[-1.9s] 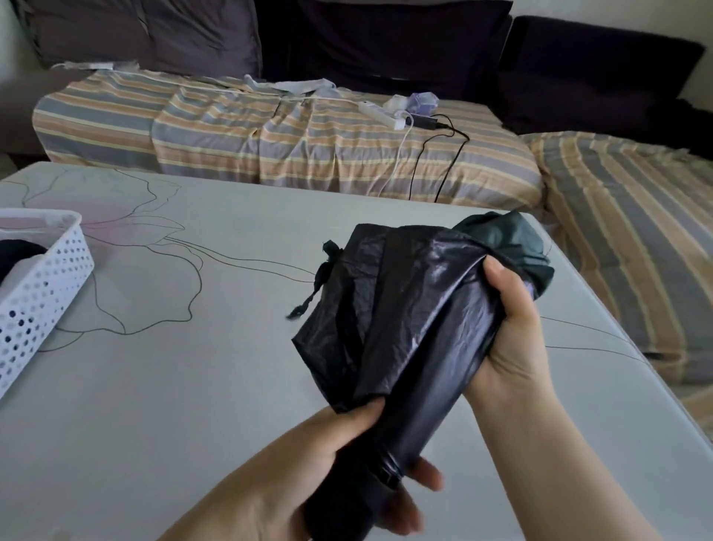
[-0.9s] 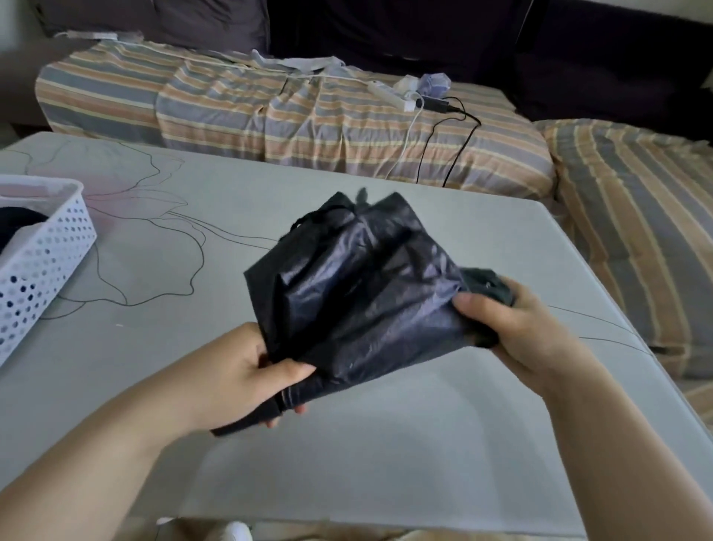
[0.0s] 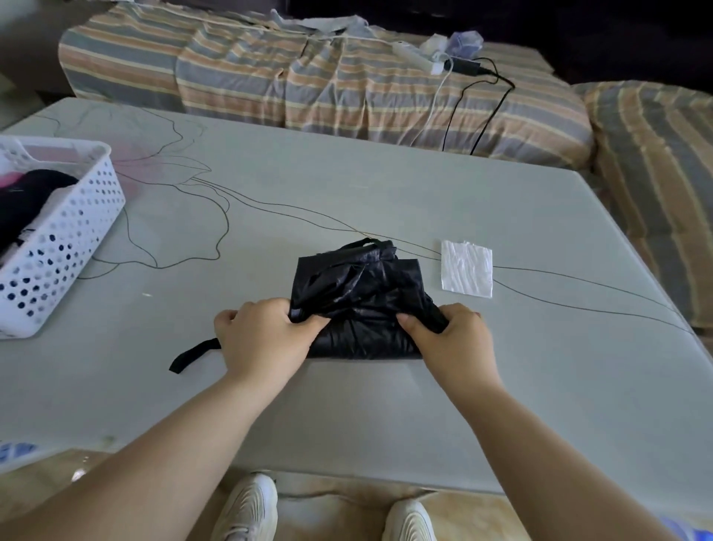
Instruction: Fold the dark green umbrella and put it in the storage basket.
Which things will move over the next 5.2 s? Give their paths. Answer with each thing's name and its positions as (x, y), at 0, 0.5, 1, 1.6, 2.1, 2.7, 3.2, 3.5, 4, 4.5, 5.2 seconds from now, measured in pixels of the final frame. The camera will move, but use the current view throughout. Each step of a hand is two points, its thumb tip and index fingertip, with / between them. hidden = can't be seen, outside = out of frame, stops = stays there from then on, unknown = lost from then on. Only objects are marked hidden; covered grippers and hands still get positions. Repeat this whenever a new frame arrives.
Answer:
dark green folding umbrella with black lining: (354, 321) (354, 310) (363, 316) (362, 317) (363, 326) (366, 301) (370, 318) (377, 328) (363, 324) (390, 339) (375, 350)
left hand: (321, 304)/(286, 335) (366, 356)/(381, 325) (353, 382)/(350, 325) (334, 371)/(347, 320) (345, 333)/(344, 313) (314, 333)/(332, 290) (300, 349)/(323, 324) (304, 342)/(326, 323) (303, 350)/(314, 322) (381, 386)/(372, 306) (372, 373)/(350, 339)
right hand: (400, 313)/(429, 337) (406, 308)/(431, 341) (407, 312)/(435, 342) (378, 335)/(370, 290) (413, 377)/(395, 343) (438, 309)/(413, 284) (430, 348)/(413, 323) (418, 338)/(421, 323) (426, 337)/(422, 326) (424, 340)/(423, 333) (400, 372)/(396, 346)

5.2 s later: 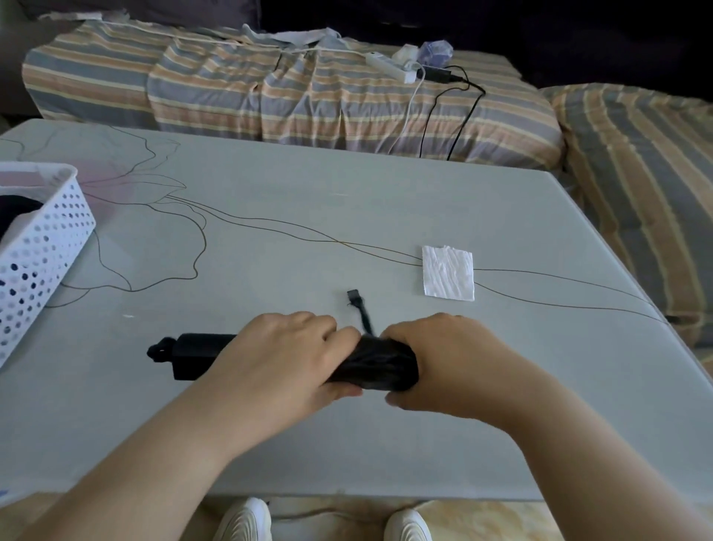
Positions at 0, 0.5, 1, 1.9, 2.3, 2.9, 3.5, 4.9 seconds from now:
dark green folding umbrella with black lining: (359, 363) (353, 352) (359, 366) (320, 308) (323, 308) (279, 292) (312, 297) (336, 330)
left hand: (357, 387)/(333, 354) (342, 380)/(340, 338) (336, 404)/(374, 328) (356, 335)/(352, 313) (348, 336)/(349, 316) (307, 294)/(297, 264) (325, 311)/(326, 254) (332, 359)/(341, 301)
right hand: (385, 384)/(380, 358) (407, 357)/(403, 343) (406, 356)/(402, 357) (375, 293)/(361, 260) (363, 297)/(351, 296) (397, 285)/(394, 281) (358, 325)/(353, 311) (372, 291)/(373, 297)

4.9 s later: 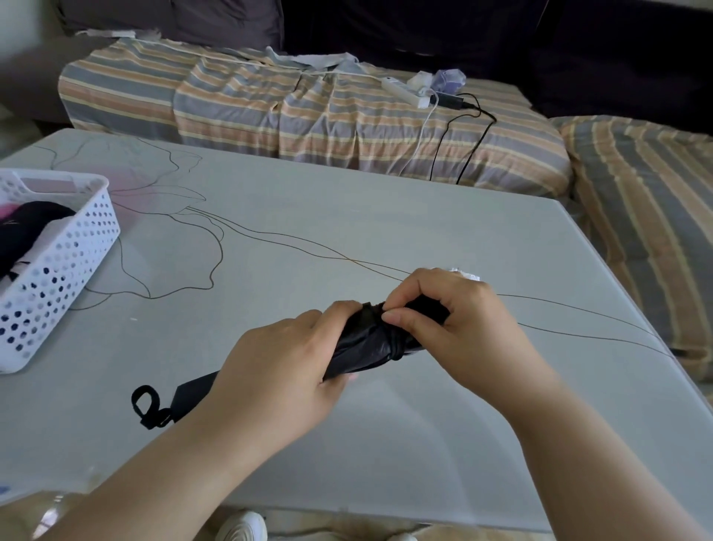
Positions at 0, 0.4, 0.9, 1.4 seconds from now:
dark green folding umbrella with black lining: (348, 348) (219, 312) outside (5, 246)
left hand: (343, 376)/(353, 319) (253, 322)/(245, 260) outside (21, 266)/(6, 225)
right hand: (384, 313)/(386, 319) (278, 278)/(270, 276) outside (56, 306)/(61, 294)

